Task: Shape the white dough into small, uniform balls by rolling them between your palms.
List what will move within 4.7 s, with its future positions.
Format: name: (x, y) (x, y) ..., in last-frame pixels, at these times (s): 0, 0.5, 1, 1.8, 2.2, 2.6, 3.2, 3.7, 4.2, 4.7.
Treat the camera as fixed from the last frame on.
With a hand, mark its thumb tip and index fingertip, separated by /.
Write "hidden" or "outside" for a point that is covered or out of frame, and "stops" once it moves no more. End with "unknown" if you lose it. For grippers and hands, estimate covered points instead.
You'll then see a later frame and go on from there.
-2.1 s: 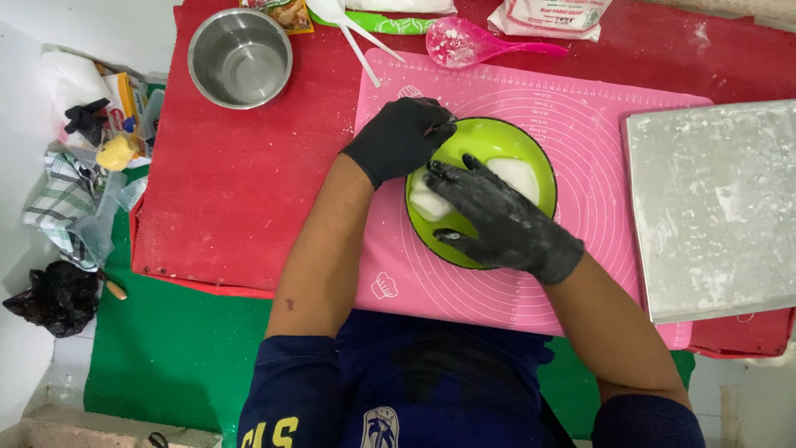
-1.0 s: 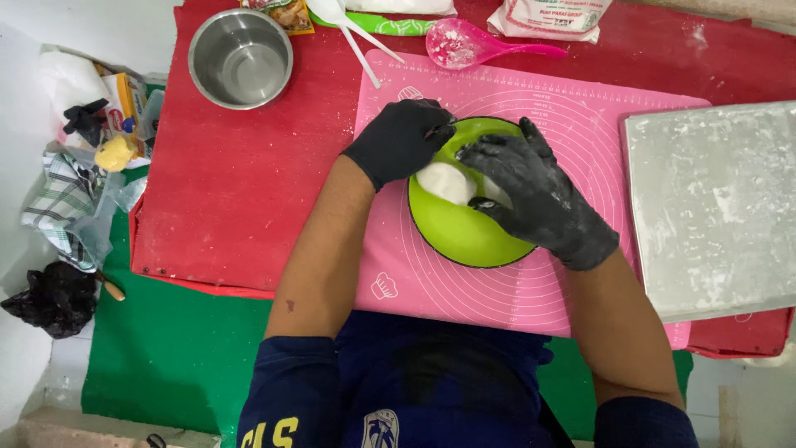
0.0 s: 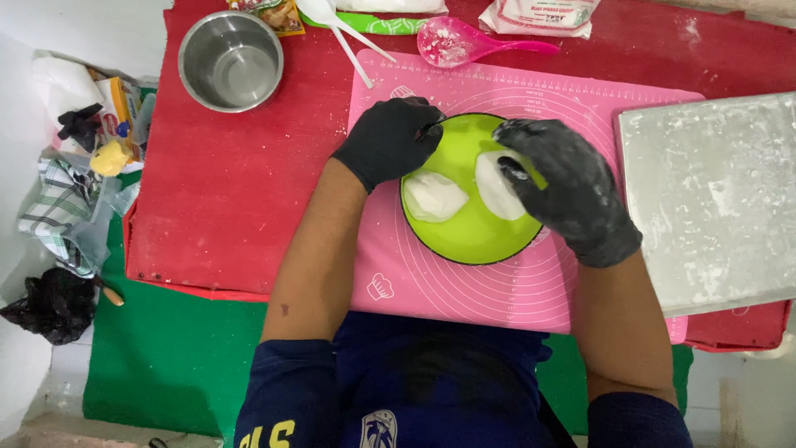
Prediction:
lime green bowl: (475, 189) (466, 200) (464, 206) (464, 223) (460, 221) (460, 209) (512, 138) (469, 181) (469, 190) (472, 192)
white dough lump: (500, 184) (486, 205) (488, 223) (499, 254) (494, 247) (489, 233) (509, 194) (428, 225) (418, 234) (423, 223)
left hand: (441, 129)/(432, 132) (443, 134)/(436, 137) (448, 138)/(439, 140) (451, 156)/(451, 147) (452, 153)/(443, 151) (447, 145)/(436, 140) (451, 137)/(429, 113) (436, 116)/(433, 127) (444, 124)/(441, 127) (456, 115)/(445, 126)
right hand: (490, 173)/(498, 134) (478, 229)/(479, 182) (476, 246)/(473, 204) (502, 279)/(484, 229) (488, 265)/(473, 218) (485, 264)/(469, 208) (500, 190)/(510, 147) (429, 240)/(419, 184) (434, 244)/(407, 203) (424, 236)/(409, 195)

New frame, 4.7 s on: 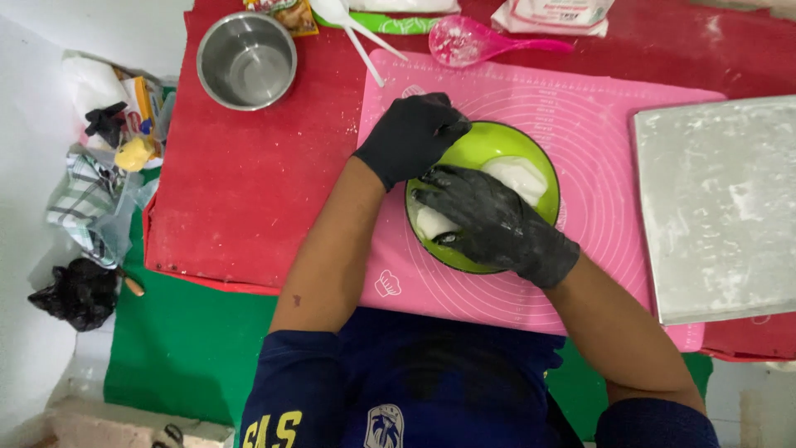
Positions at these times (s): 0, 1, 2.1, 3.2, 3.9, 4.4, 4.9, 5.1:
white dough lump: (434, 221) (419, 198) (423, 217) (430, 197) (430, 207) (430, 217) (429, 228) (428, 227)
right hand: (435, 238)/(421, 199) (421, 200)/(424, 179) (434, 235)/(419, 206) (444, 219)/(435, 174) (430, 232)/(419, 185) (422, 237)/(413, 197) (424, 242)/(414, 227) (423, 238)/(415, 220)

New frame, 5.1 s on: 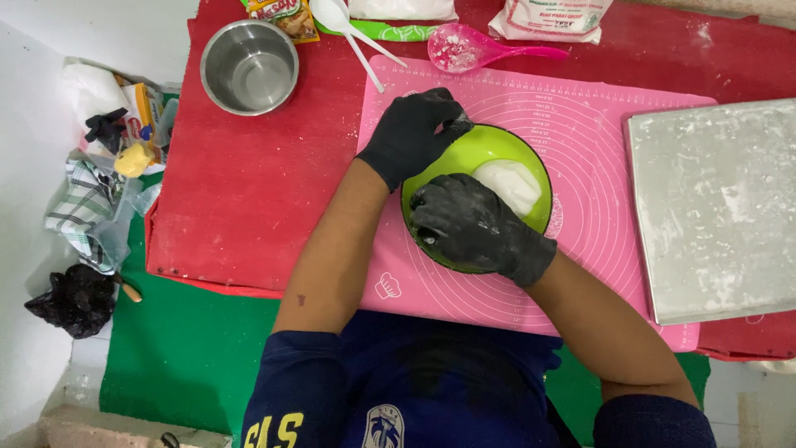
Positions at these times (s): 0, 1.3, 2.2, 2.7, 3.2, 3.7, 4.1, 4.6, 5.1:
white dough lump: (427, 225) (420, 215) (438, 237) (443, 209) (440, 200) (441, 225) (444, 214) (436, 219) (435, 204)
right hand: (422, 236)/(414, 218) (433, 225)/(409, 197) (445, 245)/(425, 220) (451, 200)/(436, 172) (429, 216)/(437, 168) (447, 234)/(423, 209) (461, 237)/(429, 204) (444, 226)/(428, 197) (450, 215)/(433, 191)

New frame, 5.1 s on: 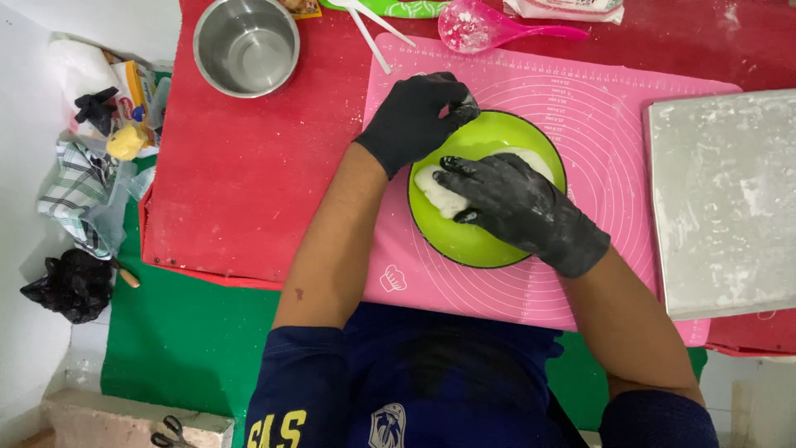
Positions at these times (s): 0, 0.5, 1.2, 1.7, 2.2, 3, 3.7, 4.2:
lime green bowl: (486, 189) (486, 189) (486, 189) (486, 191) (484, 187) (478, 191) (461, 182) (337, 174)
white dough lump: (440, 192) (433, 177) (446, 177) (428, 185) (467, 197) (488, 173) (348, 81) (403, 83)
left hand: (474, 110)/(468, 108) (471, 111)/(465, 109) (477, 104)/(484, 96) (474, 113)/(467, 118) (465, 114)/(460, 117) (489, 177)/(512, 126) (316, 18)/(347, 55) (433, 72)/(437, 40)
right hand: (456, 203)/(439, 178) (464, 188)/(435, 172) (452, 187)/(443, 158) (435, 203)/(422, 171) (458, 216)/(445, 170) (465, 176)/(499, 125) (524, 144)/(520, 134) (457, 194)/(431, 148)

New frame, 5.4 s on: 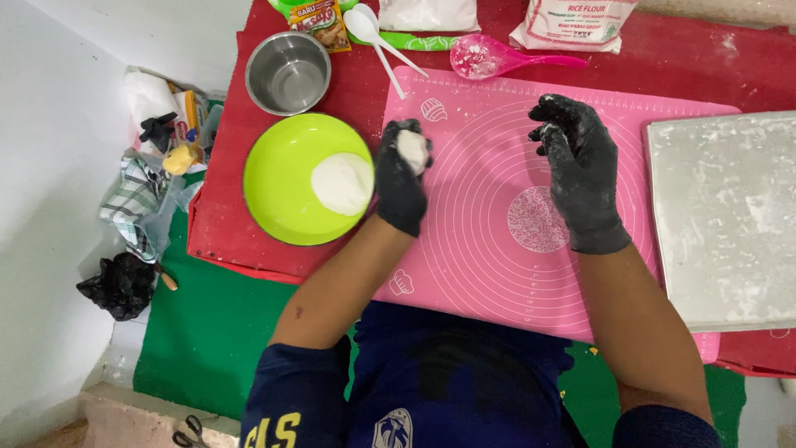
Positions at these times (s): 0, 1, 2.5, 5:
white dough lump: (412, 149) (556, 167) (474, 125) (472, 135)
left hand: (395, 127)/(412, 125) (479, 111)/(531, 118) (467, 77)/(519, 65) (443, 75)/(482, 63)
right hand: (552, 125)/(547, 99) (559, 143)/(547, 137) (450, 176)/(463, 113) (454, 161)/(451, 104)

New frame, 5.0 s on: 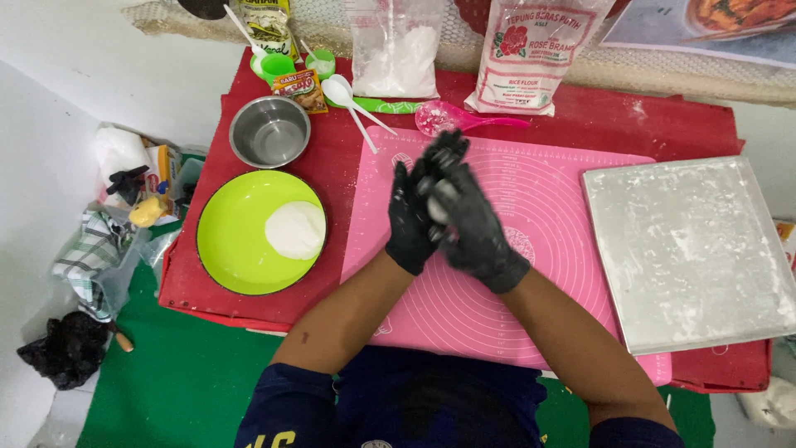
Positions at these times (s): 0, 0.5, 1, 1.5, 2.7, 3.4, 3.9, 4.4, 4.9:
white dough lump: (440, 203) (458, 191) (484, 201) (479, 220) (453, 233) (472, 220) (428, 221) (429, 207) (461, 200)
left hand: (412, 152)/(445, 142) (410, 157)/(449, 142) (412, 164)/(455, 146) (428, 166)/(471, 152) (433, 174)/(491, 159) (426, 163)/(475, 143) (415, 157)/(449, 128) (380, 160)/(425, 123) (412, 158)/(458, 142)
right hand: (426, 227)/(421, 178) (467, 207)/(457, 155) (484, 203)/(486, 145) (475, 242)/(475, 188) (440, 278)/(433, 239) (451, 241)/(469, 193) (425, 278)/(415, 229) (421, 241)/(410, 197) (471, 220)/(464, 154)

